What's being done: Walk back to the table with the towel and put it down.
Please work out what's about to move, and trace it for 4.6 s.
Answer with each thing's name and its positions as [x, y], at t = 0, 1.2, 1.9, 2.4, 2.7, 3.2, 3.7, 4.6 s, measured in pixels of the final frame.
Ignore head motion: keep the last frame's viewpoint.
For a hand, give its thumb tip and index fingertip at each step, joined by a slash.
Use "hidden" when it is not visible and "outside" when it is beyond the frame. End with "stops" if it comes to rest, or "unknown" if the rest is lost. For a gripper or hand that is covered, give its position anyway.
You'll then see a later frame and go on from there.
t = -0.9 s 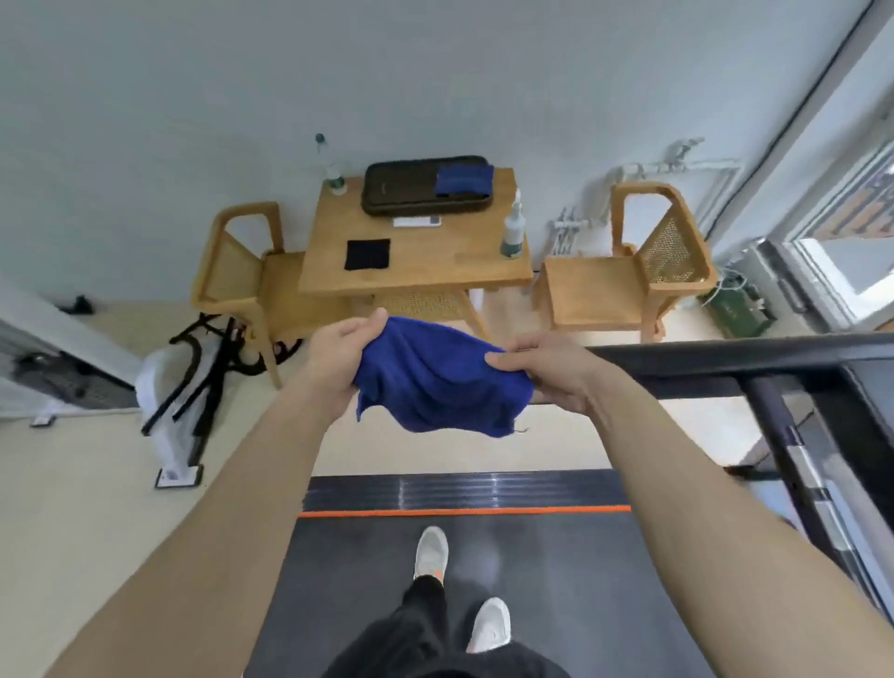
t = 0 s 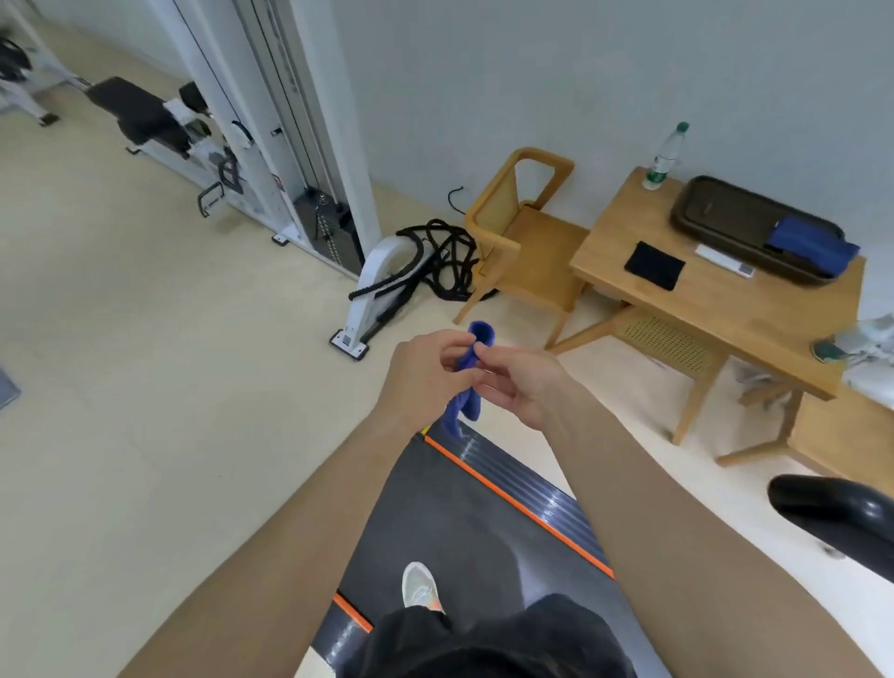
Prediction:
blue microfiber towel: [469, 375] [330, 229] [355, 208] [437, 187] [485, 176] [556, 222] [640, 259] [711, 283]
left hand: [472, 372]/[475, 345] [300, 207]/[306, 217] [343, 193]/[352, 191] [444, 163]/[450, 169] [490, 159]/[496, 166] [555, 209]/[563, 208] [637, 242]/[640, 240] [693, 272]/[699, 264]
right hand: [472, 352]/[471, 354] [352, 216]/[355, 223] [391, 175]/[394, 180] [443, 196]/[459, 191] [491, 190]/[496, 188] [574, 235]/[594, 231] [657, 278]/[660, 277] [730, 289]/[737, 281]

